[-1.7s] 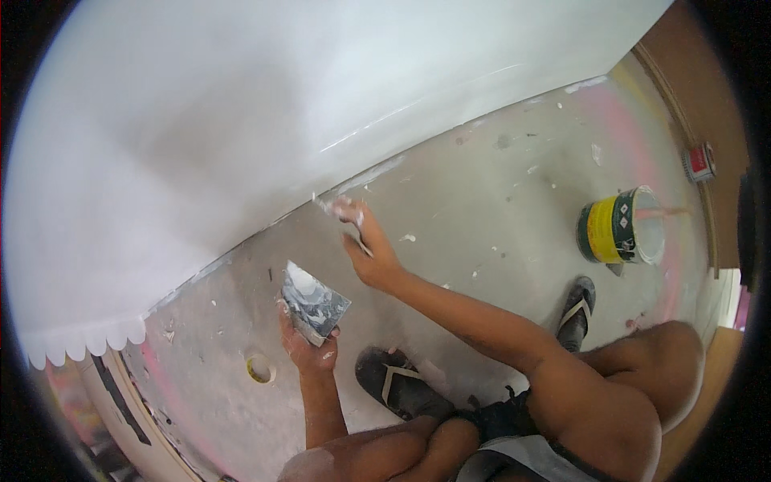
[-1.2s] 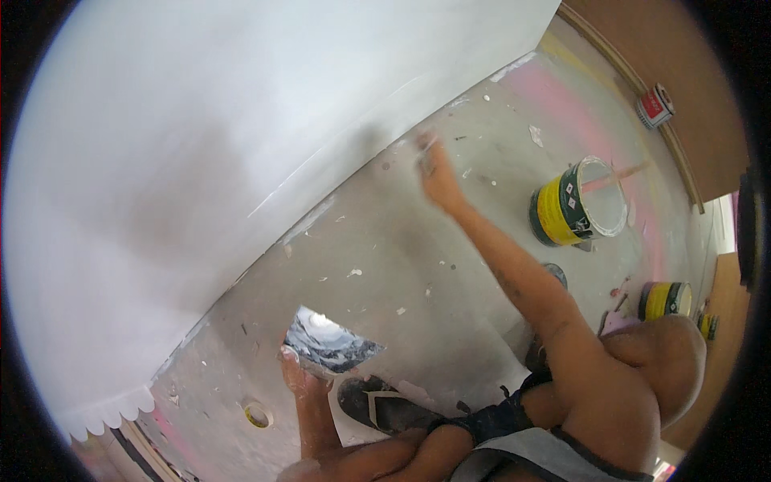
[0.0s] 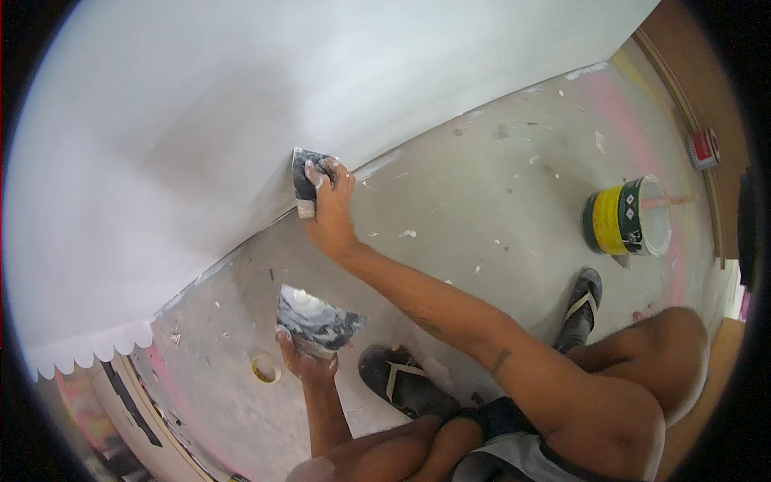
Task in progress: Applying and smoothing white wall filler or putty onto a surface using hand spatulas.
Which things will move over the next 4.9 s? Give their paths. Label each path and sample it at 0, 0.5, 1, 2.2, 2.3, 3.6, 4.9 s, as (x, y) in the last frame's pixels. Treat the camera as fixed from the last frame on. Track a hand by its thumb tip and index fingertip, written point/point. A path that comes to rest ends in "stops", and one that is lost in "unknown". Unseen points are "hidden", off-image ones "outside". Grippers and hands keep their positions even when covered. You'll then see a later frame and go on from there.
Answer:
metal putty spatula with wooden grip: (308, 177) (365, 246) (536, 44) (381, 244) (394, 235) (475, 89) (495, 99)
metal spatula smeared with white putty: (317, 322) (341, 286) (336, 316) (343, 292) (340, 290) (341, 300) (359, 313)
left hand: (278, 338)/(295, 302) (319, 297)/(305, 271) (286, 332)/(290, 299) (321, 299)/(305, 276) (325, 298)/(306, 274) (338, 329)/(352, 301) (340, 321)/(331, 293)
right hand: (317, 202)/(312, 163) (370, 271)/(352, 248) (527, 64)/(542, 42) (394, 263)/(375, 242) (405, 253)/(389, 231) (465, 107)/(474, 95) (489, 122)/(497, 99)

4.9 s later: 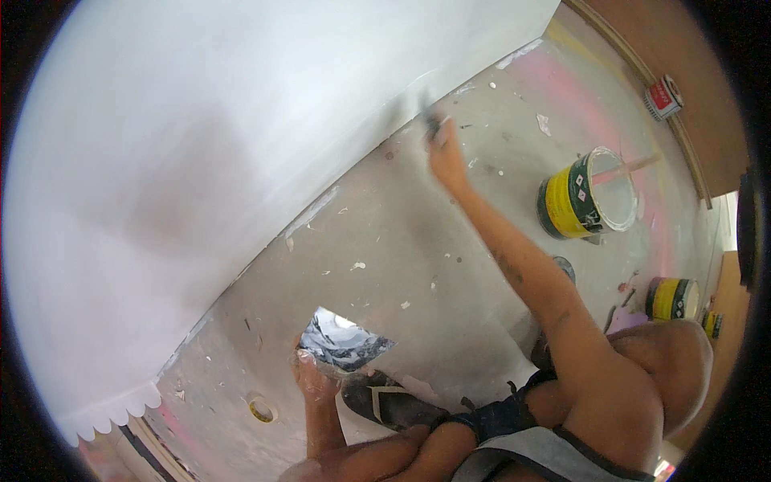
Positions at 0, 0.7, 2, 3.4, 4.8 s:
metal putty spatula with wooden grip: (429, 117) (357, 139) (361, 258) (453, 87) (293, 327)
metal spatula smeared with white putty: (341, 342) (322, 361) (294, 305) (315, 333) (280, 340)
left hand: (325, 352)/(312, 328) (287, 373)/(301, 349) (299, 330)/(283, 303) (323, 349)/(321, 329) (262, 348)/(278, 328)
right hand: (427, 140)/(431, 116) (357, 163)/(364, 133) (371, 261)/(358, 248) (446, 101)/(453, 89) (316, 321)/(279, 309)

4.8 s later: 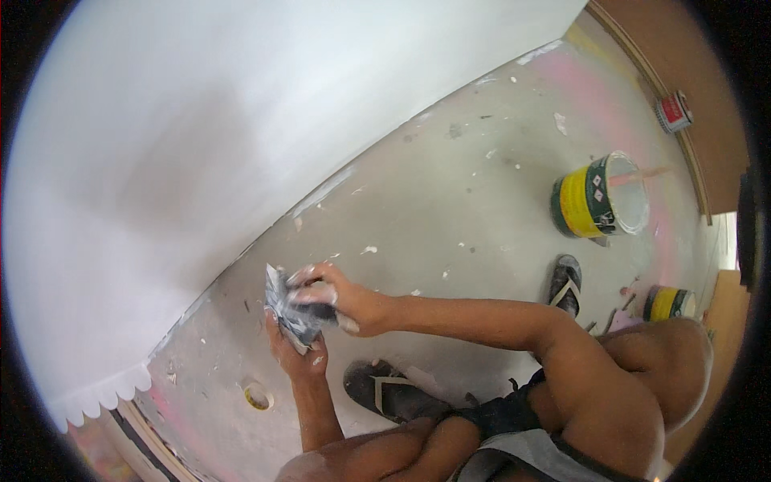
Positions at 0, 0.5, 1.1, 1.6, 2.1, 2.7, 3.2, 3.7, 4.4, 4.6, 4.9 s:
metal putty spatula with wooden grip: (307, 306) (500, 51) (350, 145) (291, 197) (343, 282) (352, 251) (377, 239) (341, 364) (347, 369) (346, 377) (348, 376)
metal spatula smeared with white putty: (289, 319) (327, 333) (316, 349) (302, 341) (321, 311) (338, 313) (298, 306) (299, 289) (265, 338) (267, 346) (269, 351)
left hand: (269, 327)/(287, 307) (286, 345)/(301, 318) (271, 363)/(286, 333) (269, 360)/(277, 331) (274, 309)/(303, 284) (298, 332)/(300, 306) (270, 344)/(290, 300) (304, 353)/(325, 321) (286, 383)/(289, 305) (289, 393)/(295, 306) (297, 388)/(299, 311)
right hand: (331, 301)/(294, 286) (488, 73)/(498, 53) (343, 170)/(359, 132) (288, 224)/(296, 184) (351, 299)/(323, 286) (359, 248)/(351, 258) (379, 229)/(361, 235) (338, 343)/(334, 348) (342, 347)/(331, 346) (343, 358)/(334, 357) (342, 358)/(330, 357)

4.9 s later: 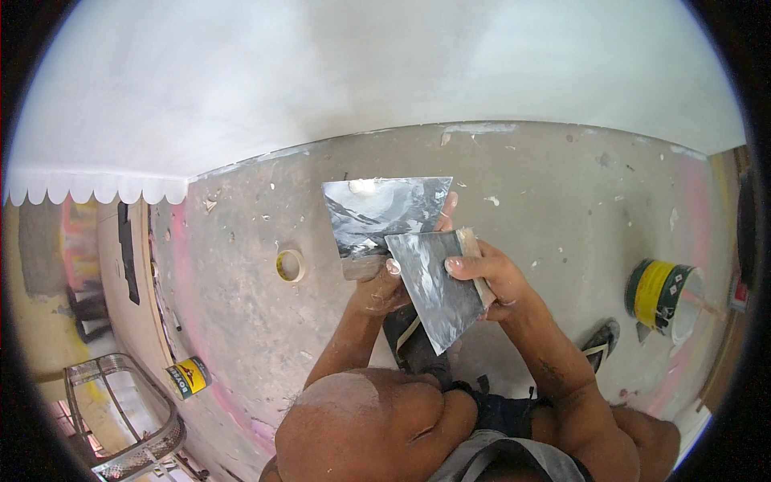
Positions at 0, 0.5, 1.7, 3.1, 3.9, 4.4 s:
metal putty spatula with wooden grip: (437, 284) (467, 231) (460, 195) (556, 230) (468, 182) (439, 260)
metal spatula smeared with white putty: (383, 216) (393, 208) (425, 224) (417, 224) (422, 223) (423, 212)
left hand: (395, 264)/(429, 200) (436, 261)/(426, 239) (394, 226)/(413, 212) (444, 266)/(402, 223) (412, 218)/(434, 219) (403, 223)/(411, 209)
right hand: (452, 262)/(427, 258) (484, 227)/(467, 223) (480, 237)/(455, 205) (518, 231)/(509, 206) (495, 180)/(480, 174) (451, 255)/(450, 245)

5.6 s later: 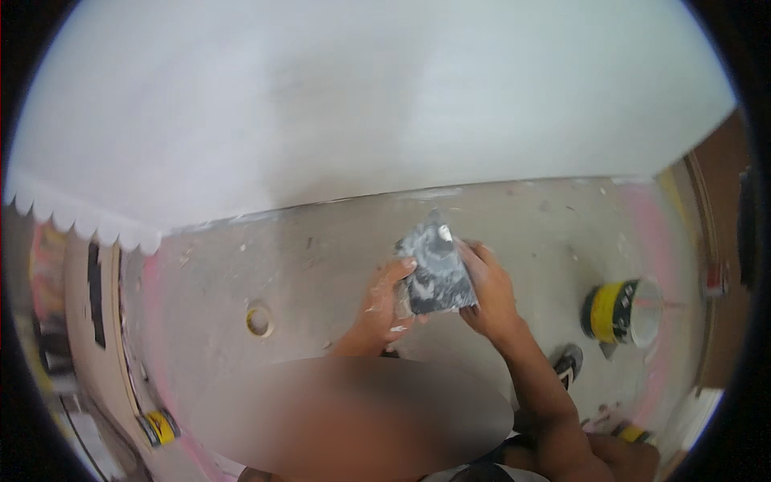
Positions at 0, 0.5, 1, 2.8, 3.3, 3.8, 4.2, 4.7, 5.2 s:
metal putty spatula with wooden grip: (465, 263) (587, 307) (646, 343) (669, 333) (671, 350) (663, 322) (589, 285) (553, 223) (585, 173)
metal spatula smeared with white putty: (434, 270) (566, 257) (624, 320) (615, 290) (639, 307) (644, 309) (578, 266) (428, 276) (417, 280)
left hand: (406, 263)/(422, 260) (555, 262)/(560, 240) (617, 328)/(628, 308) (618, 272)/(616, 280) (643, 284)/(642, 290) (647, 279)/(649, 293) (559, 282)/(600, 256) (420, 287)/(443, 270) (408, 299)/(422, 282)
right hand: (462, 284)/(462, 251) (586, 318)/(604, 287) (648, 347)/(648, 349) (666, 344)/(666, 339) (662, 360)/(671, 354) (652, 343)/(660, 326) (600, 292)/(592, 281) (555, 228)/(554, 223) (577, 177)/(578, 175)

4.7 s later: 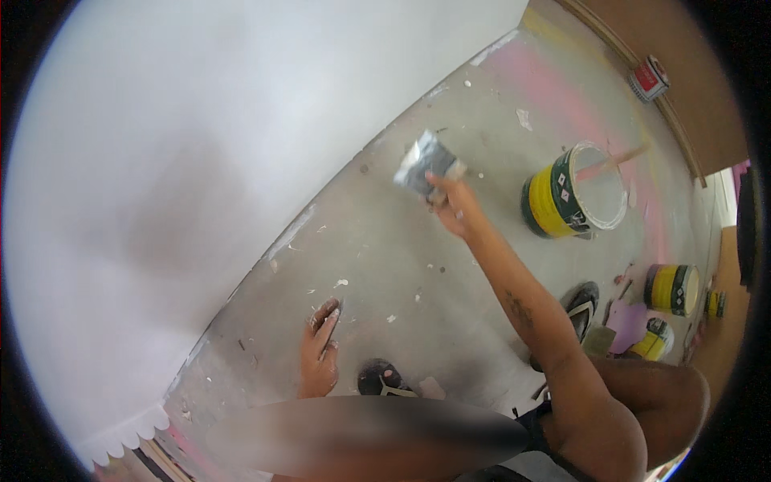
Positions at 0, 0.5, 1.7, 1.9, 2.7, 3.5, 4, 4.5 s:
metal putty spatula with wooden grip: (428, 169) (433, 88) (258, 265) (291, 282) (425, 75) (287, 220) (275, 275) (332, 274)
metal spatula smeared with white putty: (331, 325) (330, 330) (248, 361) (275, 341) (311, 352) (303, 358) (282, 336) (304, 334)
left hand: (333, 337)/(340, 311) (334, 352)/(334, 330) (240, 374)/(237, 352) (260, 348)/(262, 335) (278, 358)/(284, 335) (266, 365)/(275, 341) (285, 344)/(268, 330) (282, 341)/(281, 324)
right hand: (431, 174)/(430, 166) (427, 98)/(427, 95) (263, 282)/(267, 252) (294, 297)/(280, 274) (422, 101)/(428, 73) (291, 240)/(291, 204) (287, 291)/(269, 267) (343, 284)/(319, 274)

